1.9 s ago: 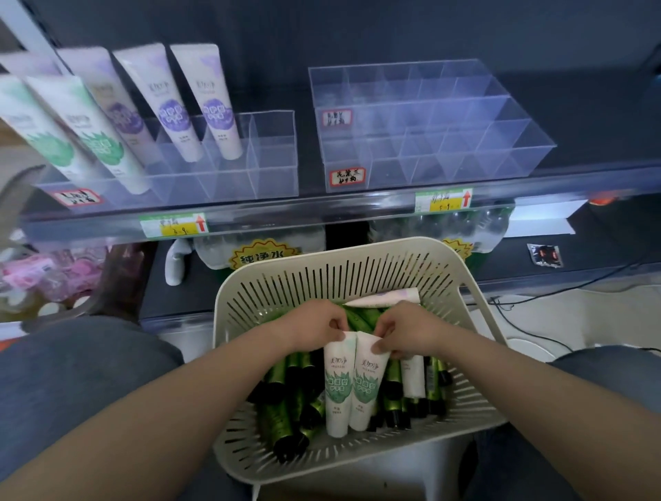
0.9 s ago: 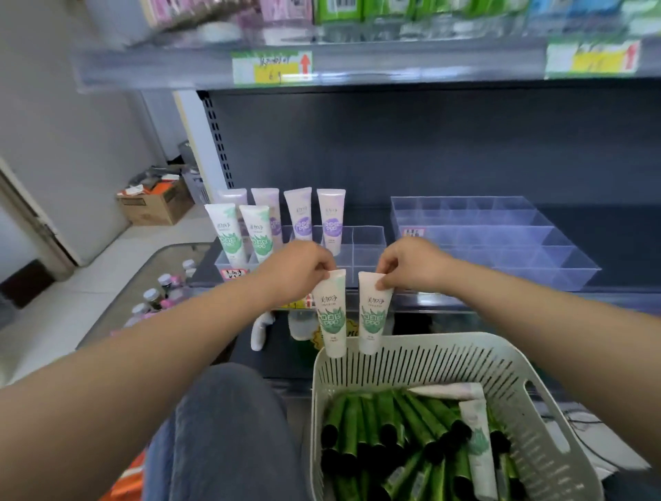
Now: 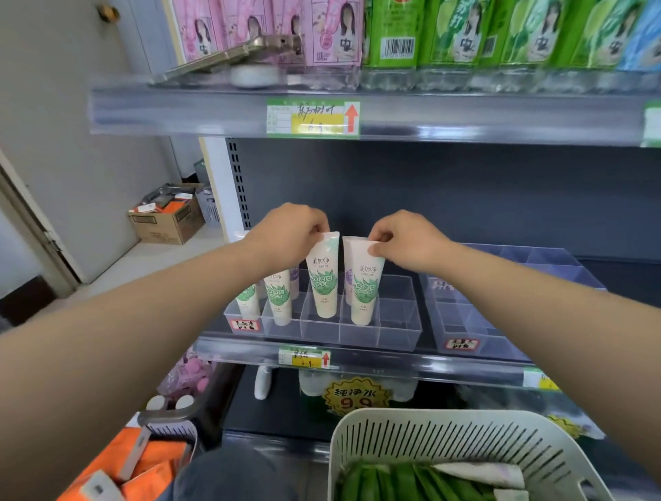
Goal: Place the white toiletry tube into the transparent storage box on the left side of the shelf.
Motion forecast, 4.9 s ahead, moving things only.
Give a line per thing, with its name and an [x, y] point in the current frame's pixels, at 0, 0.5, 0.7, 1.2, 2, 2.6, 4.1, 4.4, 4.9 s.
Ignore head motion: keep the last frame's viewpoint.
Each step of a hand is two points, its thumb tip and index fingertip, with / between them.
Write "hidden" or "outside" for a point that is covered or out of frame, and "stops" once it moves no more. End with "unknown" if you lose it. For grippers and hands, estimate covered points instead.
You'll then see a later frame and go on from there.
white tube with green leaf label: [323, 275] [319, 291] [318, 290] [319, 291] [327, 297] stops
white tube with green leaf label: [365, 283] [361, 295] [362, 297] stops
white tube with green leaf label: [511, 496] [511, 496] [511, 496] [511, 496] [511, 496] [511, 496] [511, 496] [511, 496] outside
white tube with purple label: [480, 474] [480, 474] [480, 474] [480, 474] [480, 474] [480, 474] [498, 474] [500, 471] [506, 474]
left hand: [314, 227]/[323, 233] [315, 248]/[322, 255] [311, 249]/[319, 255] [313, 260]/[328, 242] [423, 323]/[424, 272] [507, 450]/[504, 397] unknown
right hand: [372, 247]/[368, 249] [367, 264]/[362, 265] [368, 265]/[362, 266] [371, 265]/[362, 255] [445, 331]/[439, 285] [529, 459]/[518, 408] [435, 480]/[426, 478] [438, 471]/[420, 464] [445, 470]/[423, 456]

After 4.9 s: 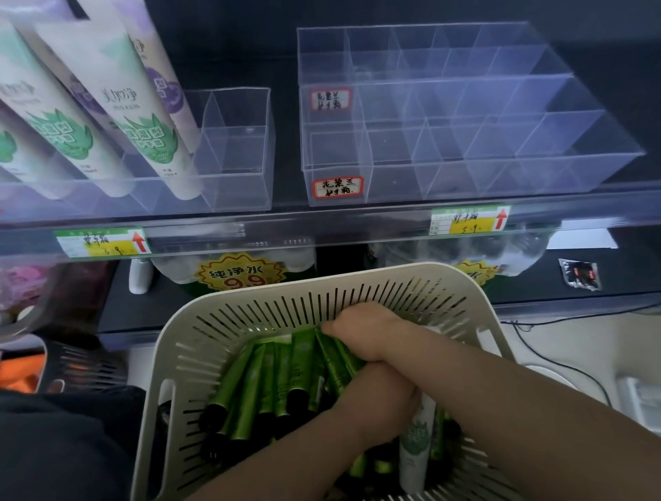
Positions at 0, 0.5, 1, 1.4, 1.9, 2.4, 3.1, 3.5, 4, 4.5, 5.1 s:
white tube with green leaf label: [408, 432] [406, 439] [385, 430] [352, 406] [305, 332] [197, 62] [184, 92] [195, 107] [202, 110] stops
white tube with purple label: [408, 327] [410, 334] [412, 342] [421, 351] [373, 332] [339, 136] outside [206, 17] [201, 12] [181, 1] outside
right hand: [343, 334]/[322, 323] [363, 336]/[356, 337] [389, 305]/[373, 303] [422, 319]/[418, 330] [371, 260]/[369, 262] outside/[351, 8] outside outside outside outside [337, 267]/[309, 152]

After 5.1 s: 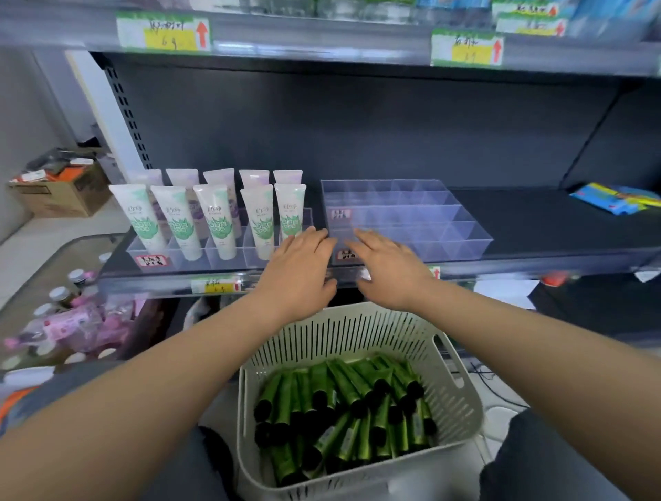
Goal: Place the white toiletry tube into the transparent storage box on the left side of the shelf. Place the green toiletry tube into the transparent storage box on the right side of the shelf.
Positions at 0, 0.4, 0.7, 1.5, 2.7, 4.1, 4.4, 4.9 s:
green tube with black cap: hidden hidden hidden hidden hidden [309, 422] [312, 425] [327, 371]
green tube with black cap: hidden hidden hidden hidden hidden [361, 431] [363, 422] [372, 366]
left hand: [337, 277]/[337, 230] [333, 336]/[334, 296] [327, 354]/[327, 321] [318, 370]/[322, 366] [332, 373]/[323, 366] [325, 372]/[322, 369] [320, 391]/[319, 383] [328, 342]/[330, 332]
right hand: [358, 277]/[346, 234] [362, 336]/[355, 297] [367, 350]/[360, 324] [353, 365]/[347, 368] [346, 378]/[338, 363] [369, 396]/[359, 391] [366, 390]/[359, 385] [373, 337]/[367, 333]

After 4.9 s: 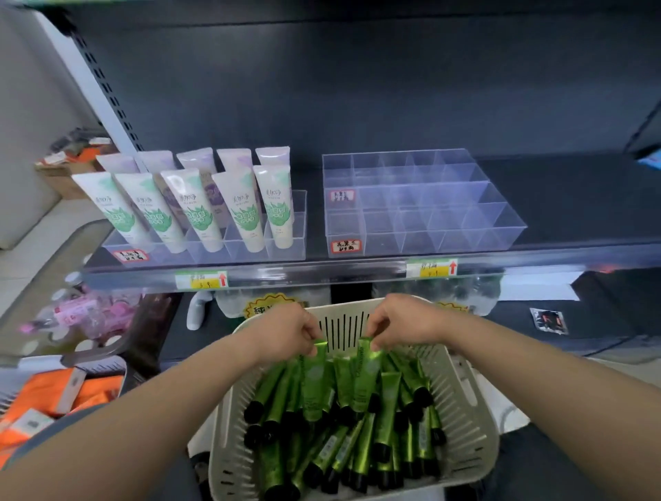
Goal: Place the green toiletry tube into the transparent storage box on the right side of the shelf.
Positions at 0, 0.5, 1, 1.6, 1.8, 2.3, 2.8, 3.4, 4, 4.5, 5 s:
green tube with black cap: [313, 382] [340, 254] [333, 150] [332, 125] [330, 134] [330, 149] [330, 144] stops
green tube with black cap: [366, 379] [377, 260] [374, 149] [356, 122] [349, 131] [346, 151] stops
left hand: [315, 349]/[320, 337] [340, 205]/[349, 204] [328, 94]/[338, 93] [330, 87]/[337, 90] [328, 99]/[335, 105] [331, 114]/[337, 117] [324, 118]/[334, 102] [339, 136]/[333, 96] [342, 223]/[327, 162] [344, 331]/[331, 276] [347, 370]/[335, 346]
right hand: [367, 346]/[361, 339] [387, 217]/[379, 218] [392, 106]/[383, 106] [370, 87]/[358, 89] [360, 98]/[348, 101] [350, 121]/[339, 125] [352, 121]/[348, 106] [342, 150]/[347, 108] [353, 243]/[358, 179] [361, 345]/[367, 288] [360, 374]/[368, 353]

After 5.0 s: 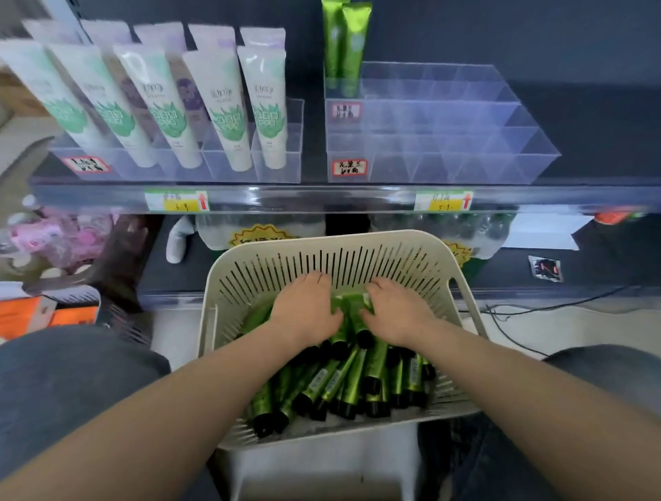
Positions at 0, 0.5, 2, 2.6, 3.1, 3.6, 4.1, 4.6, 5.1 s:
green tube with black cap: [339, 331] [339, 329] [319, 328] [348, 252] [380, 129] [381, 68] [377, 32] [367, 57] [365, 72]
green tube with black cap: [359, 322] [361, 325] [373, 307] [414, 248] [435, 146] [431, 53] [413, 12] [395, 44] [390, 58]
left hand: [343, 305]/[330, 281] [334, 306]/[331, 313] [332, 296]/[327, 296] [359, 220]/[365, 208] [403, 62]/[416, 47] outside outside outside [370, 11]/[386, 7]
right hand: [356, 310]/[364, 290] [360, 303]/[362, 313] [384, 285]/[384, 285] [424, 218]/[426, 213] [455, 101]/[463, 83] [452, 9]/outside outside [407, 19]/[408, 6] [407, 22]/[401, 15]

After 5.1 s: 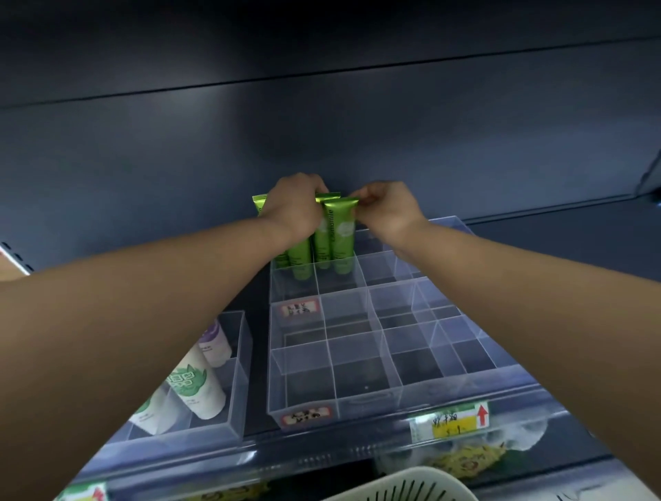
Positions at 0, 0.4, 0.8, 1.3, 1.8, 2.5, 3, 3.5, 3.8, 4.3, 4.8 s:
green tube with black cap: [323, 231] [326, 210] stops
left hand: [309, 204]/[326, 195] [311, 202]/[323, 174] [321, 250]/[328, 202] [319, 354]/[300, 263] outside/[308, 446] outside outside outside outside outside outside
right hand: [351, 207]/[343, 202] [363, 206]/[359, 182] [338, 258]/[340, 211] [334, 359]/[343, 259] outside/[355, 440] outside outside outside outside outside outside

